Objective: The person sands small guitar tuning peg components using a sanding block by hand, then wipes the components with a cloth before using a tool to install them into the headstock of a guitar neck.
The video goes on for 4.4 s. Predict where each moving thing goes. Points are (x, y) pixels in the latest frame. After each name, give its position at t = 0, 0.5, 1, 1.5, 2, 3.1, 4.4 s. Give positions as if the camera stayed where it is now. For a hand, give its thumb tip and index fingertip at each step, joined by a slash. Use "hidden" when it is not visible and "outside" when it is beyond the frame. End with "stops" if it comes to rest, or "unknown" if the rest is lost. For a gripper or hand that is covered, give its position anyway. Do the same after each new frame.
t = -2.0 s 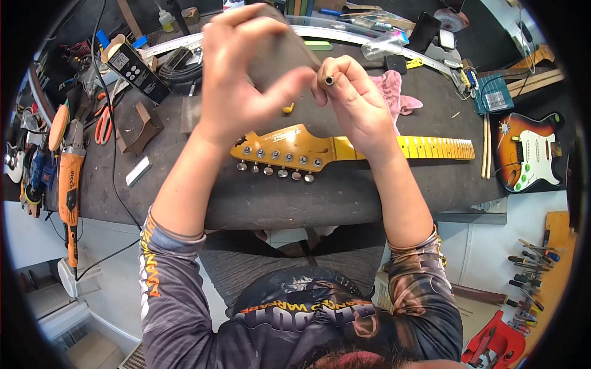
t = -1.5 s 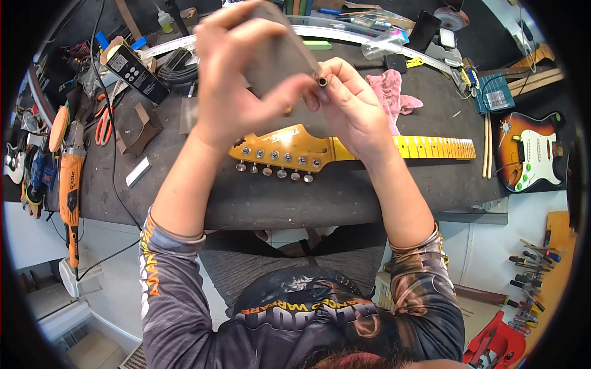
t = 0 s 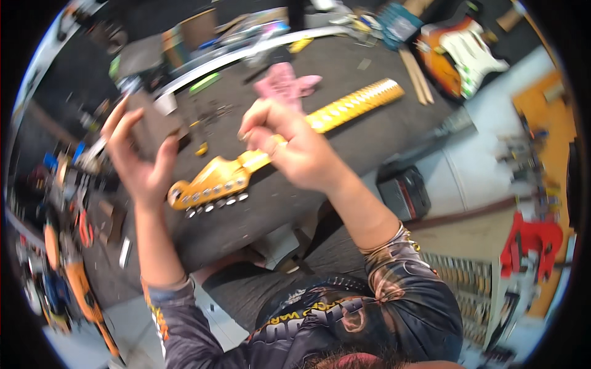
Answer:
grey-brown sanding block: (152, 125) (354, 277) (440, 321) (437, 327) (395, 328) (266, 219) (294, 321)
left hand: (175, 132)/(141, 105) (377, 210)/(363, 171) (426, 336)/(450, 307) (423, 345)/(445, 312) (382, 341)/(409, 319) (240, 228)/(270, 193) (318, 322)/(297, 319)
right hand: (251, 132)/(245, 130) (421, 261)/(418, 256) (432, 320)/(433, 315) (425, 329)/(427, 323) (393, 310)/(394, 305) (301, 259)/(299, 259) (298, 295)/(275, 284)

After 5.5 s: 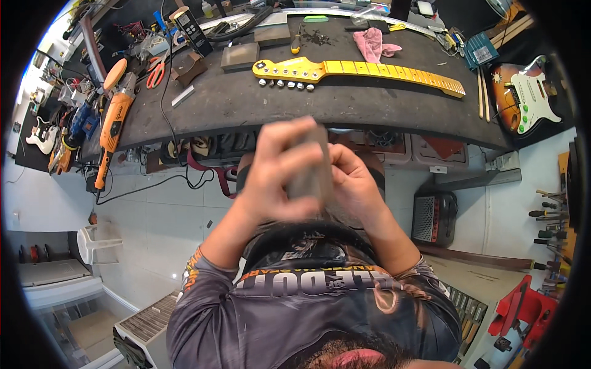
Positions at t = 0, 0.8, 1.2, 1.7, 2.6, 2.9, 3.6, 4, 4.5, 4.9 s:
grey-brown sanding block: (309, 168) (303, 151) (321, 167) (289, 137) (311, 156) (310, 156) (308, 153) (309, 156) (312, 158) (313, 161)
left hand: (321, 203)/(320, 148) (323, 192)/(320, 132) (331, 194)/(328, 139) (311, 166)/(298, 118) (329, 189)/(327, 140) (329, 189)/(328, 142) (324, 181)/(317, 131) (326, 191)/(321, 141) (327, 186)/(320, 135) (329, 192)/(324, 141)
right hand: (332, 165)/(325, 165) (333, 160)/(328, 159) (331, 160)/(334, 153) (331, 161)/(337, 151) (339, 156)/(341, 145) (337, 156)/(340, 147) (337, 161)/(340, 151) stops

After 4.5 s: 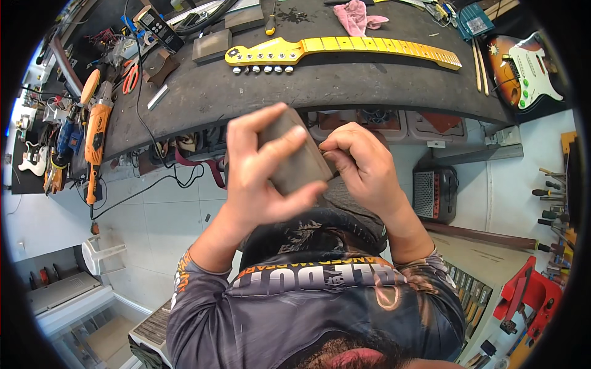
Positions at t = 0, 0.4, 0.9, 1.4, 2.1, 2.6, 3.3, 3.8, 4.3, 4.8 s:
grey-brown sanding block: (295, 152) (297, 156) (293, 154) (283, 149) (284, 152) (262, 133) (292, 164) (297, 170) (295, 166) (292, 159)
small metal tuning peg bushing: (323, 152) (322, 151) (321, 152) (316, 151) (313, 152) (311, 154) (313, 150) stops
left hand: (316, 181)/(302, 127) (318, 187)/(306, 133) (316, 187)/(306, 134) (313, 186)/(299, 132) (308, 187)/(293, 129) (291, 157)/(266, 107) (313, 194)/(304, 144) (314, 198)/(306, 150) (312, 194)/(300, 142) (311, 188)/(300, 136)

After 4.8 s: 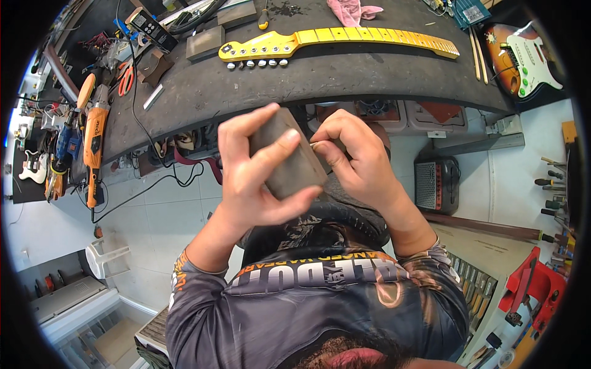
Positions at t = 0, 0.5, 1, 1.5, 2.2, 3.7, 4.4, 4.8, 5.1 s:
grey-brown sanding block: (288, 153) (269, 139) (260, 131) (290, 152) (297, 159) (287, 144) (305, 165) stops
small metal tuning peg bushing: (312, 145) (311, 144) (309, 148) hidden hidden (316, 142) (329, 132) (323, 132) (320, 131)
left hand: (309, 182)/(295, 129) (301, 168)/(279, 118) (293, 157)/(269, 108) (313, 178)/(299, 129) (315, 184)/(301, 131) (318, 182)/(309, 133) (319, 191)/(319, 141) (323, 190)/(317, 127) (320, 192)/(314, 128)
right hand: (316, 145)/(320, 139) (317, 142)/(321, 138) (316, 143)/(319, 140) (317, 141)/(322, 139) (319, 140)/(323, 137) (319, 140)/(322, 137) (329, 128)/(329, 131) (325, 134)/(323, 128) (322, 135)/(324, 124)

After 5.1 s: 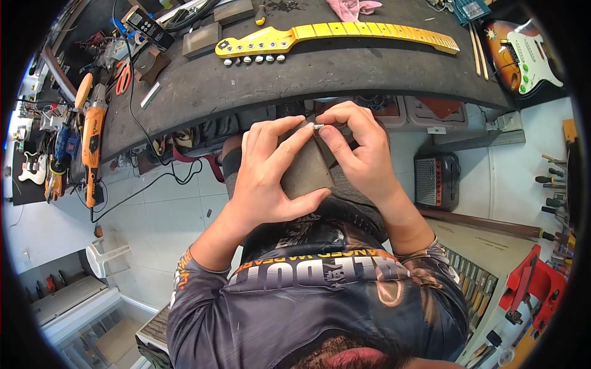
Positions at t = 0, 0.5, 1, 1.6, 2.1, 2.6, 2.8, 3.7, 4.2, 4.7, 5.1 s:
grey-brown sanding block: (303, 161) (301, 165) (286, 147) (260, 123) (287, 140) (282, 144) (268, 129) (282, 140) (265, 127) (298, 158) (296, 157)
small metal tuning peg bushing: (319, 126) (319, 131) (312, 143) (314, 146) (317, 141) (311, 141) (311, 149) (312, 138) (313, 138) (315, 131) (315, 131)
left hand: (319, 188)/(312, 123) (320, 195)/(311, 139) (314, 182)/(306, 130) (294, 147)/(265, 94) (309, 167)/(293, 114) (310, 173)/(292, 120) (296, 154)/(270, 103) (314, 175)/(296, 120) (300, 154)/(271, 102) (320, 187)/(305, 129) (321, 189)/(309, 134)
right hand: (321, 130)/(322, 119) (322, 133)/(324, 129) (319, 140)/(321, 137) (320, 142)/(322, 141) (320, 140)/(323, 138) (315, 139)/(316, 137) (316, 142)/(317, 141) (316, 135)/(316, 134) (318, 132)/(316, 134) (316, 131)/(313, 129) (317, 131)/(314, 126)

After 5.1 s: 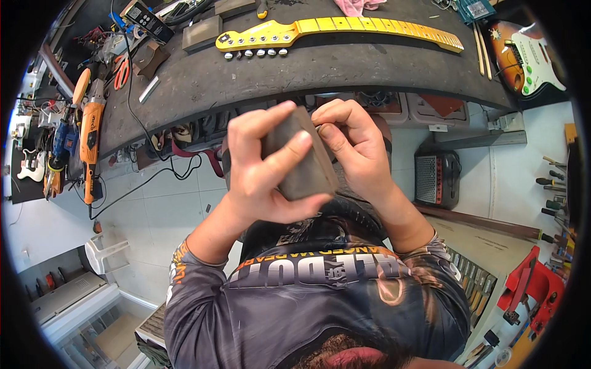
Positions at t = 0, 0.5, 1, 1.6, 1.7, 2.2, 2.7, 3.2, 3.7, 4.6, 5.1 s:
grey-brown sanding block: (298, 154) (270, 130) (285, 144) (296, 162) (297, 163) (295, 164) (294, 155) (289, 146) (295, 150) (297, 153) (288, 142)
small metal tuning peg bushing: (318, 127) (311, 133) (319, 127) (317, 131) (317, 132) (318, 131) (316, 133) (314, 139) (318, 136) hidden hidden
left hand: (323, 187)/(312, 131) (307, 162)/(279, 105) (303, 175)/(296, 121) (313, 196)/(314, 133) (312, 197)/(314, 135) (311, 200)/(312, 136) (313, 188)/(308, 137) (312, 176)/(300, 125) (311, 177)/(299, 124) (312, 178)/(301, 127) (316, 179)/(287, 116)
right hand: (320, 128)/(317, 122) (319, 129)/(316, 125) (325, 120)/(322, 123) (324, 128)/(321, 125) (322, 129)/(319, 128) (323, 128)/(319, 126) (320, 134)/(321, 130) (319, 140)/(321, 136) (319, 140)/(320, 137) (317, 137)/(317, 136) (316, 139)/(312, 138)

